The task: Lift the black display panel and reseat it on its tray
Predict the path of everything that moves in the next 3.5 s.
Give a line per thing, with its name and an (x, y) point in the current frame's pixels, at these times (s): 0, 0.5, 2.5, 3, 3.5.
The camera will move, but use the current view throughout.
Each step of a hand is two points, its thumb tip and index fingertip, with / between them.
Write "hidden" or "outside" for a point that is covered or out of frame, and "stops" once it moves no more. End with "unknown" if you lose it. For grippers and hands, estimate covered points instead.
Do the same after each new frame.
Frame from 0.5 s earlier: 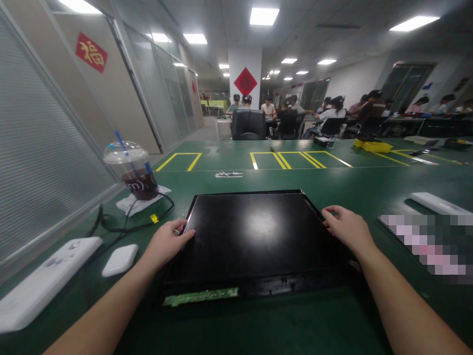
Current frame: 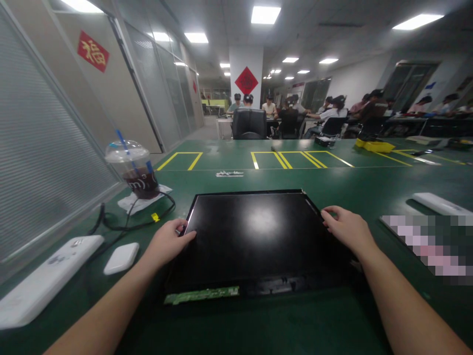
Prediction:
white earbud charging case: (121, 258) (121, 258) (170, 293) (182, 297) (210, 301)
left hand: (195, 232)/(191, 230) (196, 233)/(196, 228) (181, 306)/(171, 273) (189, 309)/(185, 287) (213, 323)/(222, 278)

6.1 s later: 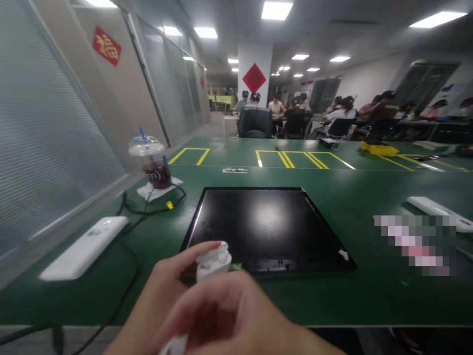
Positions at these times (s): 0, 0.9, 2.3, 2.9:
white earbud charging case: (214, 264) (212, 239) (150, 223) (150, 223)
left hand: (217, 278)/(224, 251) (213, 252)/(222, 231) (188, 210)/(180, 219) (193, 213)/(191, 221)

